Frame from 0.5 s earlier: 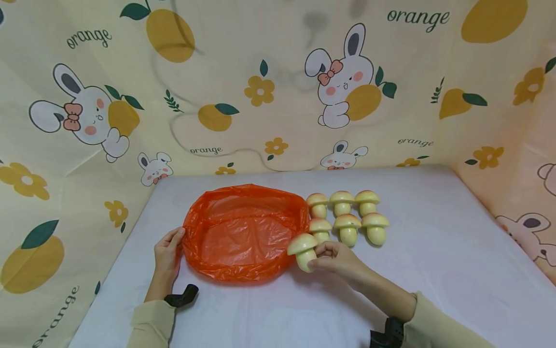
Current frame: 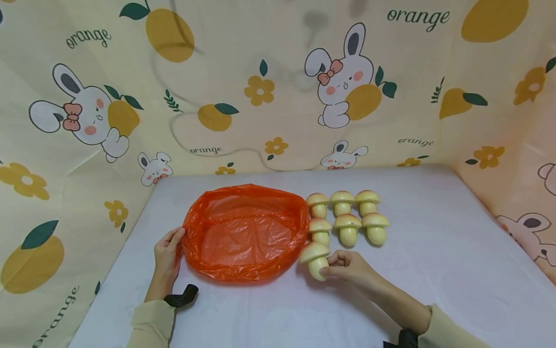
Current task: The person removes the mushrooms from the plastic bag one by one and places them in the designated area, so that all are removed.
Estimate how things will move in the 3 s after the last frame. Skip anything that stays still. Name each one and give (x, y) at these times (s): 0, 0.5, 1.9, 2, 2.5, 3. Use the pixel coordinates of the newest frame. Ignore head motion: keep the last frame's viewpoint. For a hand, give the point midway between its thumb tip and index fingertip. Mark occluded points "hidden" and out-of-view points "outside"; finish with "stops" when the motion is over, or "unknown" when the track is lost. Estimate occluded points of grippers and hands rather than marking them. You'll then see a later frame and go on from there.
cream toy mushroom: (315, 259) (324, 263) (325, 265) (326, 264) (331, 262) (331, 261)
right hand: (328, 270) (335, 272) (337, 262) (338, 263) (340, 260) (339, 259)

